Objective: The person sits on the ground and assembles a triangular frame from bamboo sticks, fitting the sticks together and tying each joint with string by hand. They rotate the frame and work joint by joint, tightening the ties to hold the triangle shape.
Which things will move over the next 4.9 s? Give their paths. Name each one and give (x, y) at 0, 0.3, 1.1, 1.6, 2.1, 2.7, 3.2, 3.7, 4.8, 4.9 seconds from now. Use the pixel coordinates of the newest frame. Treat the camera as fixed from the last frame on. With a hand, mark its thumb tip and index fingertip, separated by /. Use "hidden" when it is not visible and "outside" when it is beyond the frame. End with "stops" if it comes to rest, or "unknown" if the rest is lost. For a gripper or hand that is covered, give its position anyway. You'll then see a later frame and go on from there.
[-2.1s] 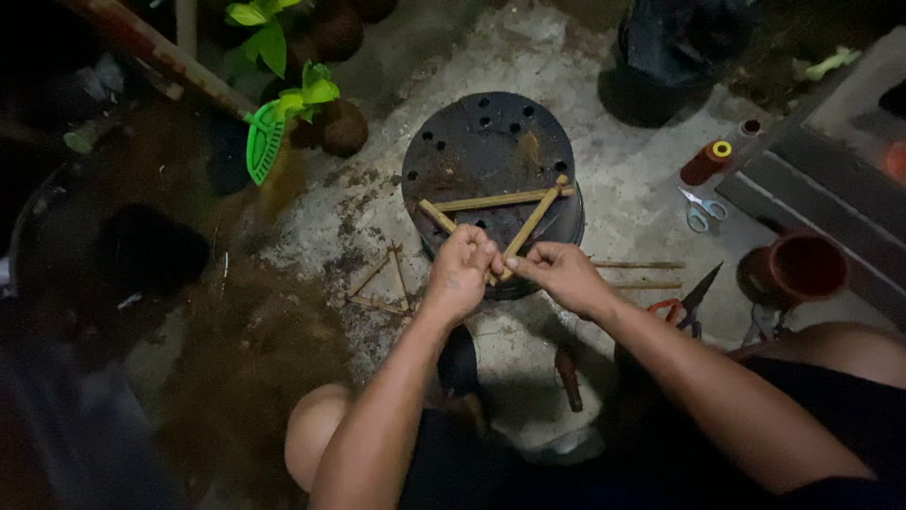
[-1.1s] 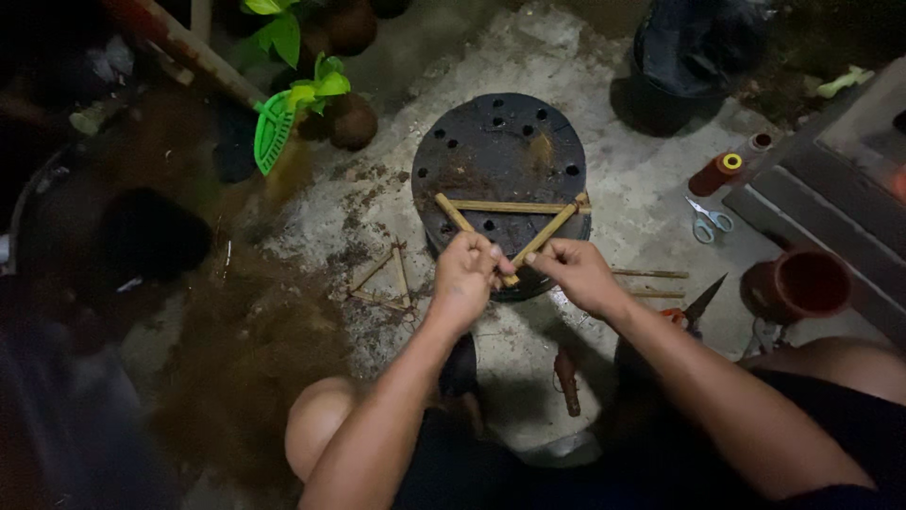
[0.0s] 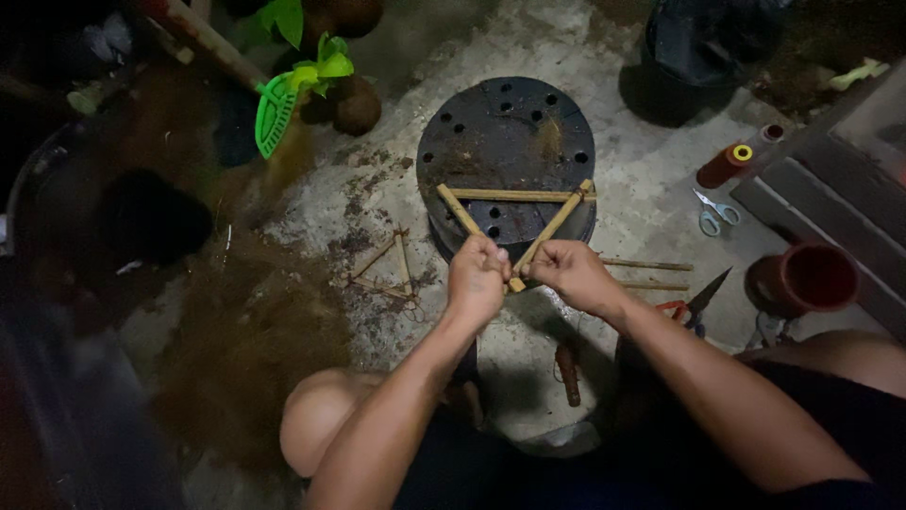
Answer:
large bamboo triangle frame: (512, 221) (515, 213) (517, 208) (518, 211) (518, 214) (517, 213) (516, 219) (510, 213) (471, 149) (480, 145)
left hand: (506, 244)/(504, 250) (506, 244)/(501, 245) (522, 243)/(518, 212) (518, 253)/(516, 217) (515, 246)/(507, 235) (510, 249)/(505, 252) (510, 232)/(508, 238) (513, 235)/(509, 238) (501, 216)/(505, 195) (507, 219)/(510, 195)
right hand: (522, 266)/(539, 278) (526, 268)/(528, 254) (533, 249)/(531, 242) (532, 248)/(531, 243) (533, 247)/(528, 246) (538, 241)/(530, 232) (522, 256)/(541, 264) (531, 256)/(540, 256) (540, 248)/(535, 237) (538, 247)/(532, 236)

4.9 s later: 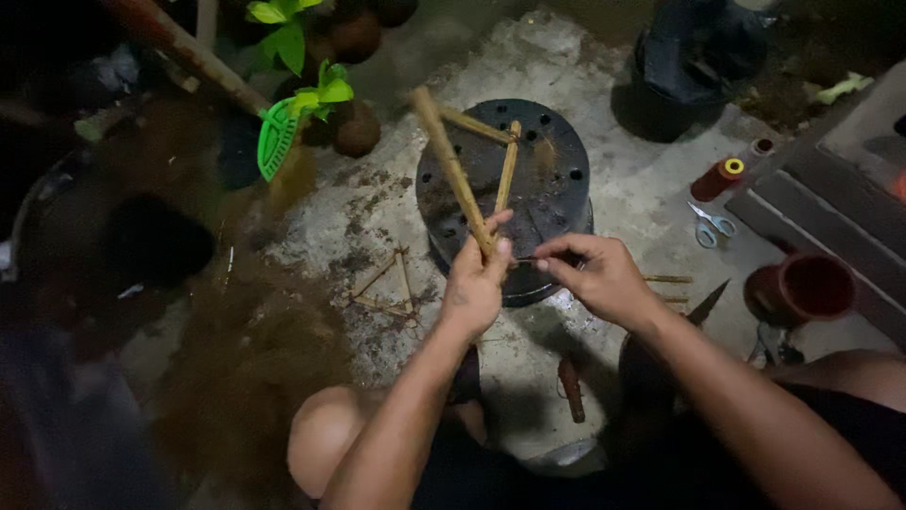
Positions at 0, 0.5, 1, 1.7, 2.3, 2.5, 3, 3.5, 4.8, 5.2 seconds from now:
large bamboo triangle frame: (476, 167) (500, 161) (452, 121) (346, 77) (367, 98) (383, 100) (397, 104) (398, 106) (511, 172) (545, 190)
large orange-handled scissors: (699, 313) (699, 313) (671, 309) (429, 323) (431, 297) (437, 290) (449, 285) (459, 283) (652, 325) (652, 325)
left hand: (504, 238)/(507, 214) (491, 244)/(507, 219) (431, 198)/(425, 160) (360, 156)/(383, 140) (384, 175)/(405, 154) (397, 173)/(419, 148) (407, 176)/(431, 156) (410, 179)/(433, 158) (434, 210)/(463, 198) (475, 196)/(503, 187)
right hand: (536, 264)/(530, 254) (700, 262)/(702, 269) (683, 302)/(682, 314) (451, 334)/(430, 319) (440, 297)/(436, 278) (444, 294)/(447, 270) (455, 292)/(455, 277) (460, 293)/(457, 289) (675, 152)/(648, 160) (617, 171)/(592, 171)

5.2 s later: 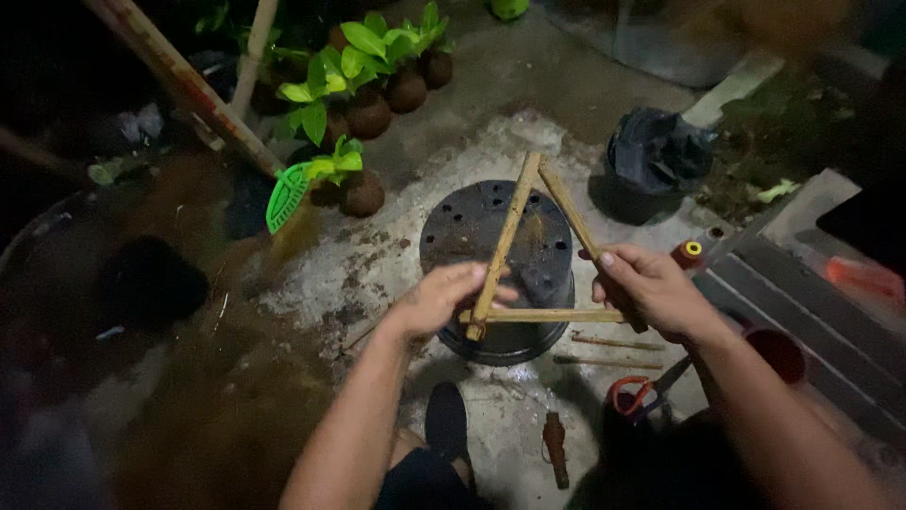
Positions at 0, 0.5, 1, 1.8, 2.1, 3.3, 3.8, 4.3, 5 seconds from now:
large bamboo triangle frame: (545, 266) (505, 315) (481, 321) (488, 319) (493, 329) (475, 370) (463, 303) (455, 312) (460, 317)
left hand: (485, 267)/(508, 261) (440, 235)/(465, 226) (429, 243)/(458, 230) (449, 241)/(454, 241) (464, 252)/(469, 250) (533, 317)/(523, 254) (535, 290)/(540, 308) (535, 296)/(540, 305) (528, 296)/(533, 317)
right hand: (606, 255)/(584, 253) (576, 285)/(548, 286) (561, 292)/(553, 331) (564, 277)/(532, 299) (545, 319)/(527, 298) (536, 327)/(525, 301) (554, 292)/(548, 269) (572, 277)/(551, 272) (562, 284)/(545, 277)

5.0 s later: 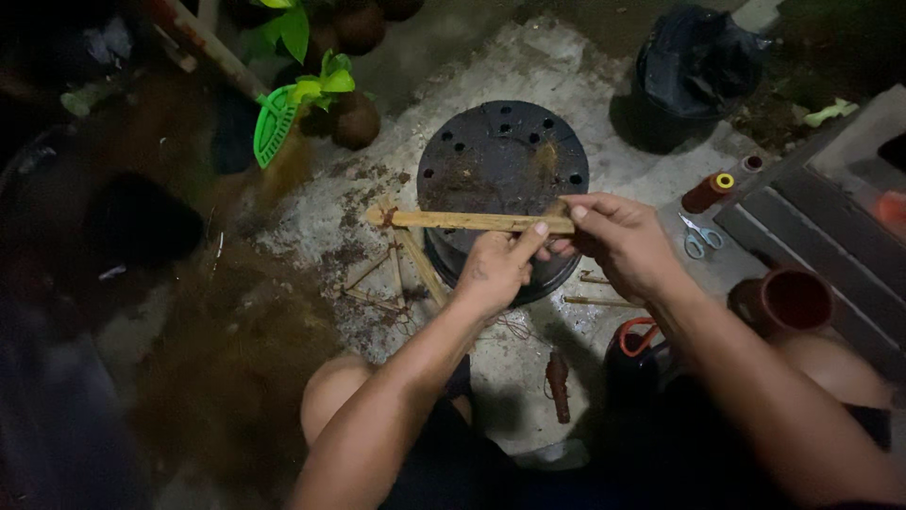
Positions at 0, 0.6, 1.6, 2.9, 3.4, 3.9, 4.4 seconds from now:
large bamboo triangle frame: (464, 248) (427, 234) (247, 239) (475, 240) (476, 233) (474, 257) (479, 253)
piece of thin brown string: hidden hidden (512, 328) hidden (616, 271) (596, 278) (600, 278)
left hand: (541, 225)/(545, 248) (517, 208)/(514, 238) (298, 192)/(334, 210) (554, 231)/(568, 247) (570, 223)/(572, 220) (551, 226)/(562, 232) (556, 228)/(556, 263)
right hand: (580, 211)/(560, 204) (594, 206)/(580, 206) (512, 325)/(520, 320) (596, 254)/(587, 239) (600, 219)/(590, 218) (588, 219)/(578, 219) (589, 223)/(577, 224)

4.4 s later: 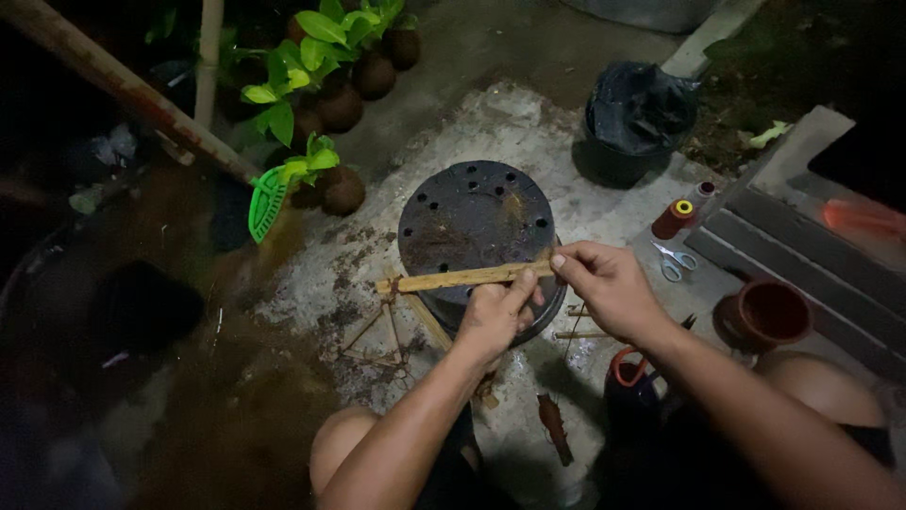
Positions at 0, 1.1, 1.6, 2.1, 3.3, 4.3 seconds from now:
piece of thin brown string: (576, 312) (563, 294) (566, 301) (555, 291) (562, 316) (575, 322)
left hand: (529, 270)/(534, 302) (554, 283)/(555, 312) (548, 283)/(556, 313) (552, 280)/(560, 306) (540, 294)/(553, 324) (547, 312)/(549, 337)
right hand: (557, 262)/(548, 264) (571, 280)/(570, 272) (562, 278)/(562, 271) (563, 293)/(563, 280) (558, 299)/(548, 292) (564, 301)/(558, 297)

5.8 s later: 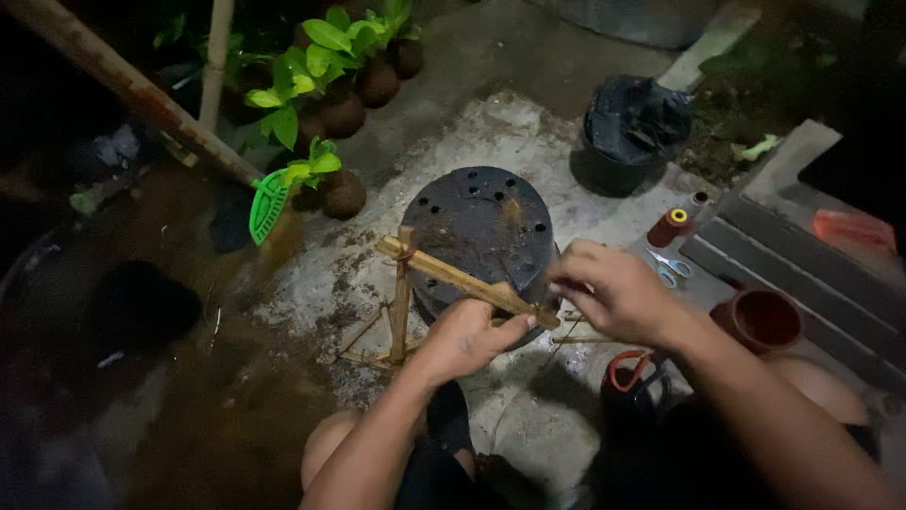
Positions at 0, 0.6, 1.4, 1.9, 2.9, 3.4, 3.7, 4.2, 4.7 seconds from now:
large bamboo triangle frame: (450, 297) (399, 278) (445, 306) (409, 289) (417, 288) (450, 311) (417, 289) (428, 293) (444, 304)
piece of thin brown string: (558, 315) (508, 292) (554, 292) (510, 297) (510, 290) (538, 298) (504, 287) (522, 292) (536, 305)
left hand: (531, 321)/(527, 313) (469, 255)/(475, 282) (532, 338)/(524, 333) (487, 274)/(488, 288) (495, 271)/(497, 287) (535, 325)/(535, 332) (483, 270)/(494, 288) (512, 306)/(512, 300) (525, 318)/(524, 324)
right hand: (563, 292)/(551, 277) (510, 306)/(508, 310) (561, 272)/(559, 267) (522, 286)/(520, 292) (524, 311)/(519, 299) (545, 275)/(540, 266) (512, 291)/(511, 292) (541, 291)/(532, 277) (538, 283)/(533, 284)

